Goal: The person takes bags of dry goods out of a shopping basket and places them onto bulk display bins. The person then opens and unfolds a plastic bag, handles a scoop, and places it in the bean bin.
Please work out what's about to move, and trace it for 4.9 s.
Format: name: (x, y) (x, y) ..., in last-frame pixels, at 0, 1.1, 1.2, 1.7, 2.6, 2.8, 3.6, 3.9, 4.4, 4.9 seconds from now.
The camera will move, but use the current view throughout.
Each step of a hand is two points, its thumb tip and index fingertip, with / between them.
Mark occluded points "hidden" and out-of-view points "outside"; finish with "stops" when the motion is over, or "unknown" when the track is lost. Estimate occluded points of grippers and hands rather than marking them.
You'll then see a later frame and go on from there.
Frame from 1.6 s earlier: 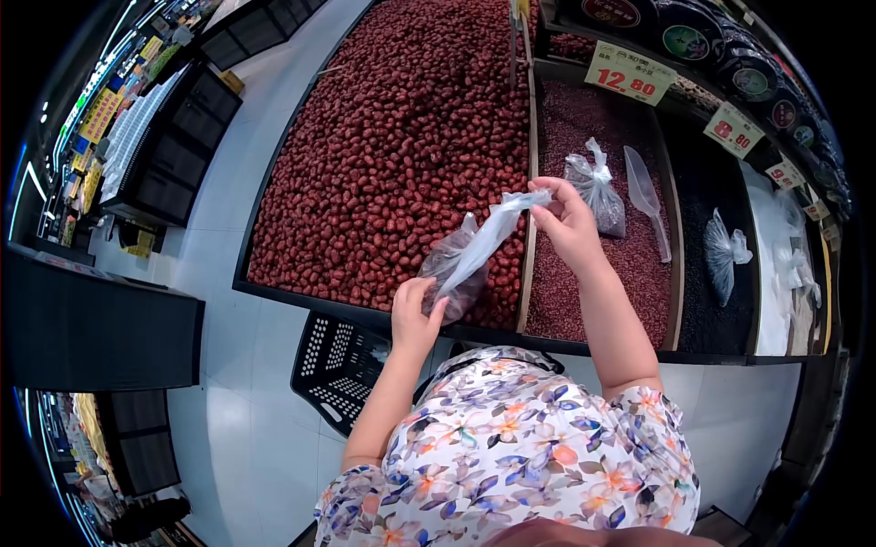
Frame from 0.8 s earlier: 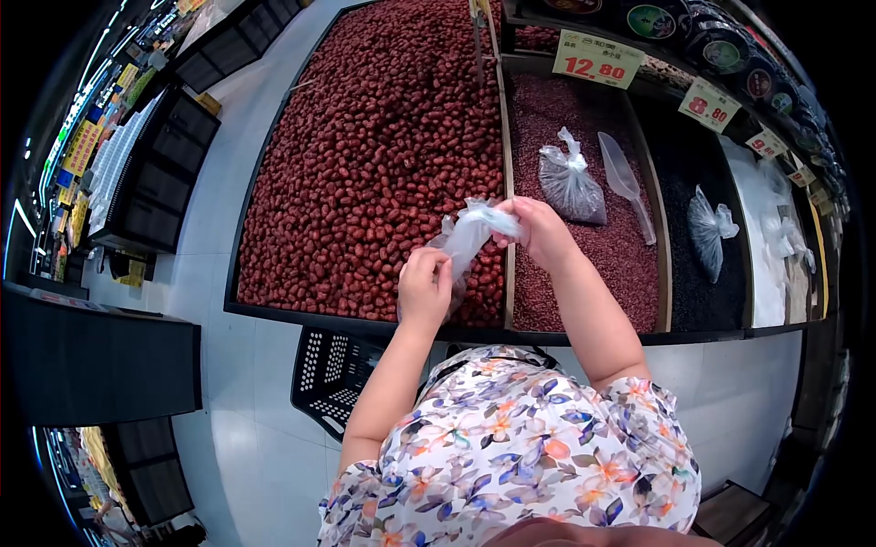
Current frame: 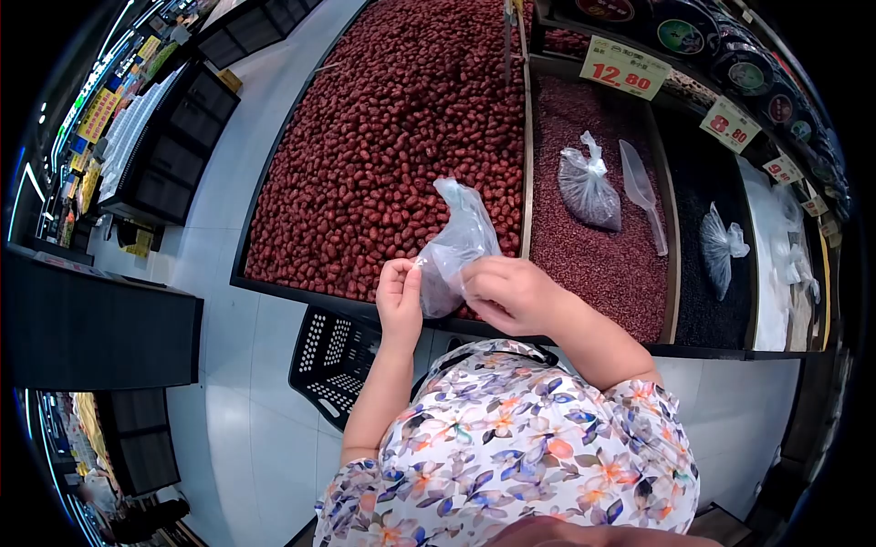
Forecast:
clear plastic bag: (456, 249) (449, 255) (451, 256) (466, 234) (463, 195) (458, 197) (436, 163) (399, 155) (384, 149) (392, 168)
left hand: (415, 265)/(414, 265) (420, 324)/(405, 309) (417, 321)/(406, 311) (414, 291)/(408, 297) (436, 265)/(419, 251) (424, 251)/(418, 245) (348, 176)/(347, 169) (293, 116)/(293, 113) (270, 114)/(265, 114) (258, 143)/(263, 136)
right hand: (474, 297)/(477, 289) (452, 226)/(442, 228) (448, 258)/(435, 238) (477, 201)/(468, 198) (504, 117)/(490, 123) (503, 113)/(488, 120) (500, 105)/(480, 115) (489, 112)/(466, 128) (500, 94)/(479, 101) (515, 117)/(492, 118)

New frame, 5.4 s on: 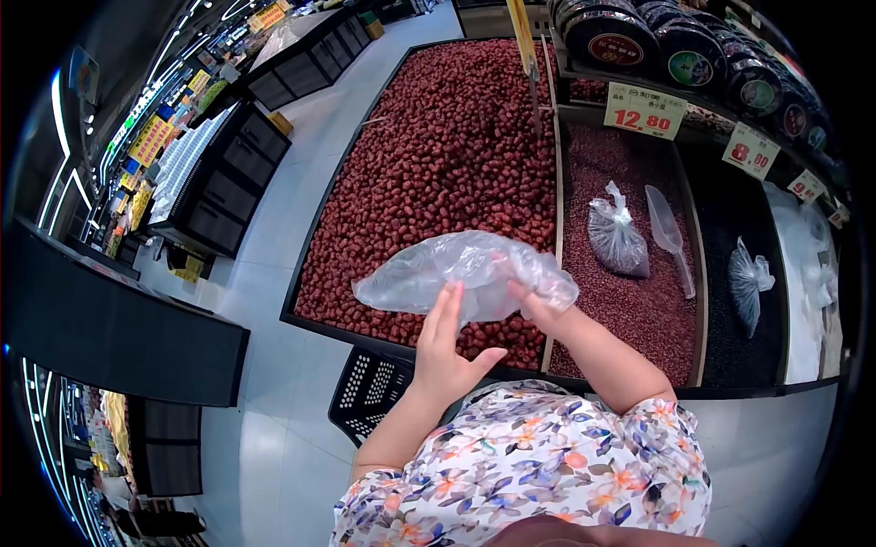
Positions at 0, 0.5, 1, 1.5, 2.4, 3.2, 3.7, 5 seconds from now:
clear plastic bag: (463, 273) (512, 307) (510, 350) (526, 341) (538, 351) (478, 187) (479, 175) (479, 175)
clear plastic bag: (617, 237) (617, 237) (617, 237) (617, 237) (617, 237) (617, 237) (602, 230) (627, 368)
left hand: (492, 344)/(452, 285) (479, 317)/(479, 309) (502, 368)/(515, 354) (476, 334)/(484, 325) (484, 333)/(493, 321) (424, 212)/(428, 211) (445, 244)/(437, 235) (614, 375)/(612, 361)
right hand: (513, 281)/(499, 258) (531, 373)/(519, 334) (547, 353)/(532, 334) (564, 346)/(559, 318) (591, 345)/(591, 339) (626, 288)/(622, 279) (607, 222)/(626, 211) (618, 363)/(619, 346)

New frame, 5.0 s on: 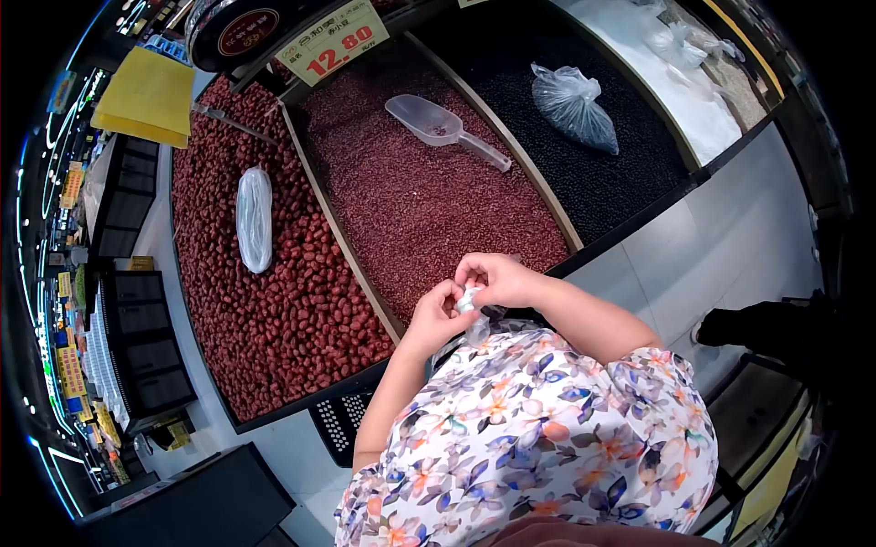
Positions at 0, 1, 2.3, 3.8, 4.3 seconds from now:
clear plastic bag: (471, 309) (466, 295) (456, 305) (416, 259) (425, 258)
left hand: (476, 310)/(466, 296) (467, 307)/(459, 298) (435, 306)/(432, 292) (368, 292)/(377, 285) (387, 296)/(386, 278)
right hand: (471, 296)/(461, 280) (472, 272)/(467, 274) (481, 291)/(470, 274) (477, 256)/(476, 243) (427, 304)/(407, 284)

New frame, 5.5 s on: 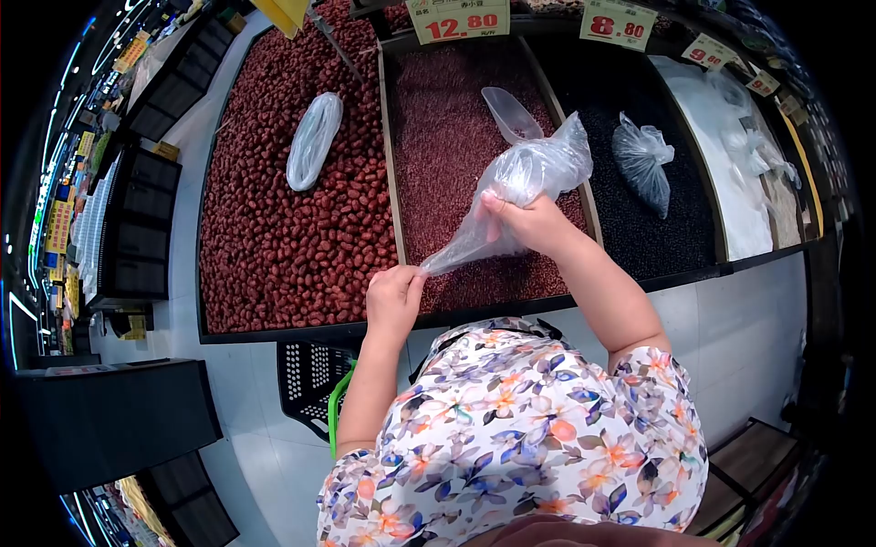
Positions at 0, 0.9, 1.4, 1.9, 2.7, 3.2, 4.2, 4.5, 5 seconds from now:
clear plastic bag: (513, 194) (496, 217) (497, 214) (485, 188) (468, 137) (449, 122) (538, 216) (516, 244) (472, 285)
left hand: (422, 272)/(419, 272) (443, 242)/(433, 232) (458, 238)/(454, 234) (432, 212)/(430, 220) (409, 104)/(398, 107) (413, 60)/(399, 55) (492, 267)/(472, 231) (452, 264)/(454, 248) (464, 286)/(464, 290)
right hand: (483, 194)/(484, 213) (541, 161)/(527, 168) (547, 162)/(531, 165) (549, 143)/(533, 147) (528, 140)/(503, 157) (532, 125)/(494, 133) (474, 271)/(468, 263) (486, 314)/(465, 284) (496, 270)/(467, 235)

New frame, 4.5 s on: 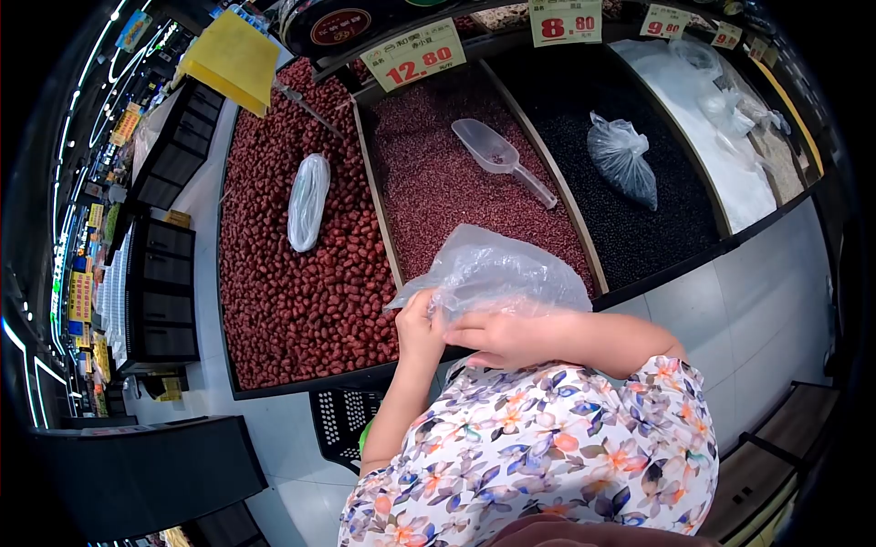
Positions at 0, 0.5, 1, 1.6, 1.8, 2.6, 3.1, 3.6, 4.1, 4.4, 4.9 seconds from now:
clear plastic bag: (495, 276) (464, 320) (478, 313) (487, 302) (486, 295) (487, 287) (396, 206) (390, 142) stops
clear plastic scoop: (495, 155) (495, 155) (495, 155) (495, 155) (495, 155) (495, 155) (492, 153) (495, 155) (519, 163) (525, 175) (522, 180)
left hand: (443, 304)/(443, 288) (458, 322)/(458, 327) (470, 338)/(461, 310) (443, 330)/(438, 314) (427, 320)/(425, 308) (416, 314)/(415, 306) (350, 248)/(357, 245) (346, 171)/(359, 179) (444, 218)/(447, 212) (454, 224)/(458, 219) (453, 225)/(454, 224)
right hand: (480, 346)/(454, 321) (488, 301)/(453, 274) (494, 292)/(489, 289) (524, 263)/(518, 259) (533, 261)/(526, 258) (545, 245)/(541, 236) (531, 194)/(534, 177) (533, 192)/(537, 176) (547, 215)/(541, 220) (551, 235)/(547, 236) (547, 240)/(542, 237)

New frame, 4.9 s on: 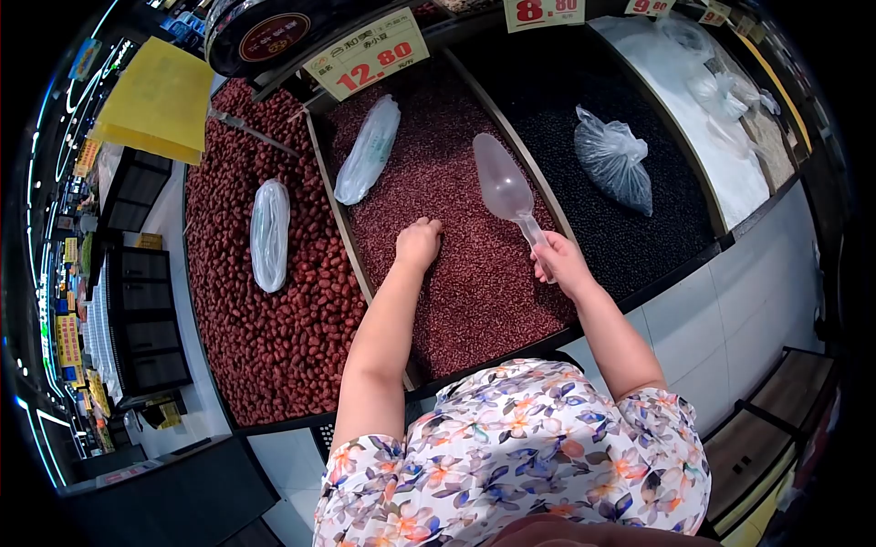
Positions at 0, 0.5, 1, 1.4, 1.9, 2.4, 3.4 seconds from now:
clear plastic scoop: (508, 187) (502, 190) (483, 195) (478, 194) (478, 196) (463, 180) (466, 177)
left hand: (435, 231)/(436, 230) (415, 234)/(412, 234) (375, 321)/(379, 324) (372, 337)/(381, 341) (421, 369)/(427, 374) (441, 458)/(438, 456) (379, 450)/(376, 455)
right hand: (536, 244)/(530, 240) (533, 244)/(525, 242) (519, 240)/(522, 216) (516, 238)/(517, 213) (519, 242)/(517, 213) (506, 216)/(499, 190) (520, 303)/(518, 281)

